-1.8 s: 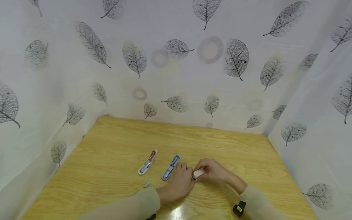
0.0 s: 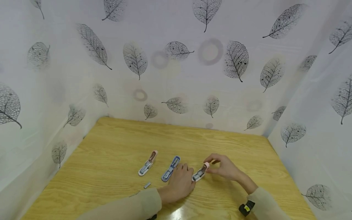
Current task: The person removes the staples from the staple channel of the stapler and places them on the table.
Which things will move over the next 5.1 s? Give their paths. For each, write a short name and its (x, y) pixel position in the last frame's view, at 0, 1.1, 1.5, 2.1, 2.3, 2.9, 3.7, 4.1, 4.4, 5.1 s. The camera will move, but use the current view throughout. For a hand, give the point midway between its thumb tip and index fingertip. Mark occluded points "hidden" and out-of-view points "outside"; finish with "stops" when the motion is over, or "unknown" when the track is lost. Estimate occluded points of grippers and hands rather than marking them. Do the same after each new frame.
right hand: (204, 167) (205, 161) (208, 158) (213, 158) (210, 163) (200, 173) (197, 175) (197, 177) (200, 174) (205, 188)

